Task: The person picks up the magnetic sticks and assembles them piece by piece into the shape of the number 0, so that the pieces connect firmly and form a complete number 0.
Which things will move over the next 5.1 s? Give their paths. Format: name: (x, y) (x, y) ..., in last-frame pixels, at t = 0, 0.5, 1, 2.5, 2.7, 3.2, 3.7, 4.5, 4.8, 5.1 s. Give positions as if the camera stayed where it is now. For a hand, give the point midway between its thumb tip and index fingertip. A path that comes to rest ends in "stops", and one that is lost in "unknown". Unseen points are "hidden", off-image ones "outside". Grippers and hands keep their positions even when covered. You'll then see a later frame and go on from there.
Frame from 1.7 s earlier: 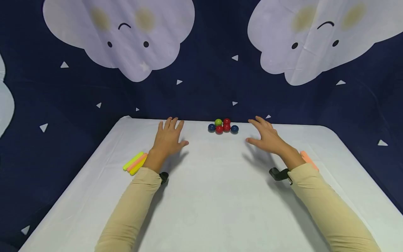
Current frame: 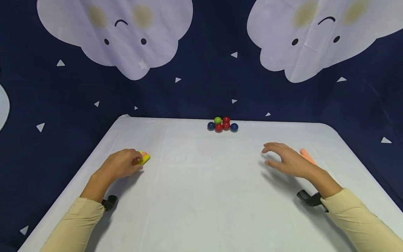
yellow magnetic stick: (141, 162) (141, 162) (142, 163) (145, 168) (148, 165) (162, 155) (181, 148) (200, 147) (206, 145) (213, 144)
left hand: (141, 165) (139, 166) (139, 168) (143, 171) (146, 166) (160, 154) (179, 149) (198, 147) (204, 145) (212, 144)
right hand: (265, 159) (265, 158) (265, 159) (265, 156) (265, 154) (264, 151) (260, 147) (258, 147) (259, 143) (258, 140)

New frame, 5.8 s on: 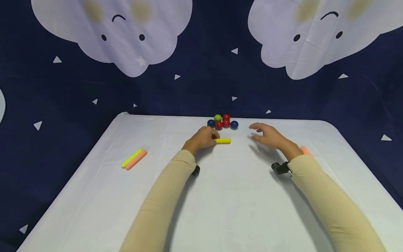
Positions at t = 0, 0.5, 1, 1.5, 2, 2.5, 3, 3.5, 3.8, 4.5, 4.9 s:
blue magnetic ball: (234, 125) (234, 125) (234, 125) (234, 125) (238, 127) (243, 129) (241, 131) (240, 135) stops
right hand: (251, 132) (243, 127) (236, 124) (235, 124) (238, 125) (242, 129) (239, 131) (240, 135) stops

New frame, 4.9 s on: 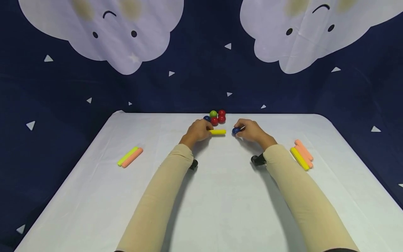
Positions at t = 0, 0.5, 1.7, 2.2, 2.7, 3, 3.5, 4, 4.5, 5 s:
blue magnetic ball: (207, 119) (207, 119) (207, 119) (207, 119) (207, 119) (207, 119) (206, 120) (205, 121) (203, 123) (196, 124)
left hand: (212, 132) (217, 133) (216, 132) (206, 123) (202, 118) (204, 119) (204, 120) (203, 121) (204, 122) (197, 122)

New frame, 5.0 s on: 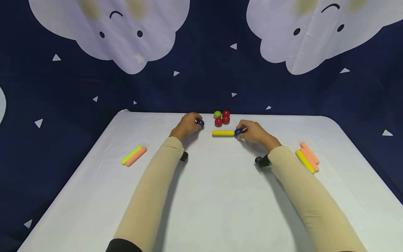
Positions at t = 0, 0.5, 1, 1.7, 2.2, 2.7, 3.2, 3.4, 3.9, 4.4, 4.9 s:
blue magnetic ball: (200, 124) (193, 129) (193, 134) (198, 135) (200, 133) (204, 133) stops
left hand: (201, 122) (193, 129) (194, 134) (199, 134) (201, 132) (205, 133) (209, 133) (209, 133) (208, 133) (207, 130) (184, 128)

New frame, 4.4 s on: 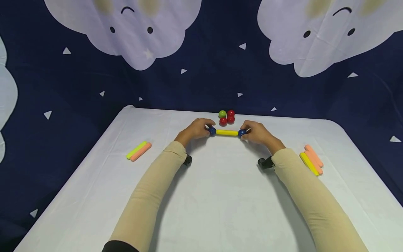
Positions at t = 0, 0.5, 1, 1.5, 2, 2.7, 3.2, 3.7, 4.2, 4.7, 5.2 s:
lime green magnetic stick: (137, 150) (137, 150) (137, 150) (137, 150) (137, 150) (135, 148) (135, 149) (132, 147) (134, 138) (143, 143) (157, 147)
left hand: (212, 129) (190, 126) (171, 131) (150, 138) (139, 144) (137, 144) (137, 145) (134, 143) (137, 132) (148, 136) (161, 140)

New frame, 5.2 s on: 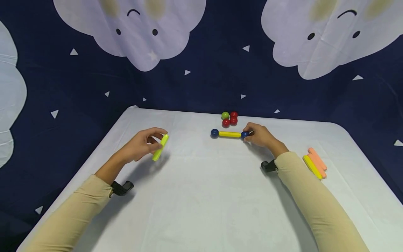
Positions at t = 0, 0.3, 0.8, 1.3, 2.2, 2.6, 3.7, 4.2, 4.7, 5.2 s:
lime green magnetic stick: (161, 147) (167, 149) (186, 150) (197, 147) (212, 143) stops
left hand: (164, 141) (172, 142) (190, 143) (200, 140) (213, 137) (215, 137) (215, 139) (211, 132) (215, 131) (215, 131)

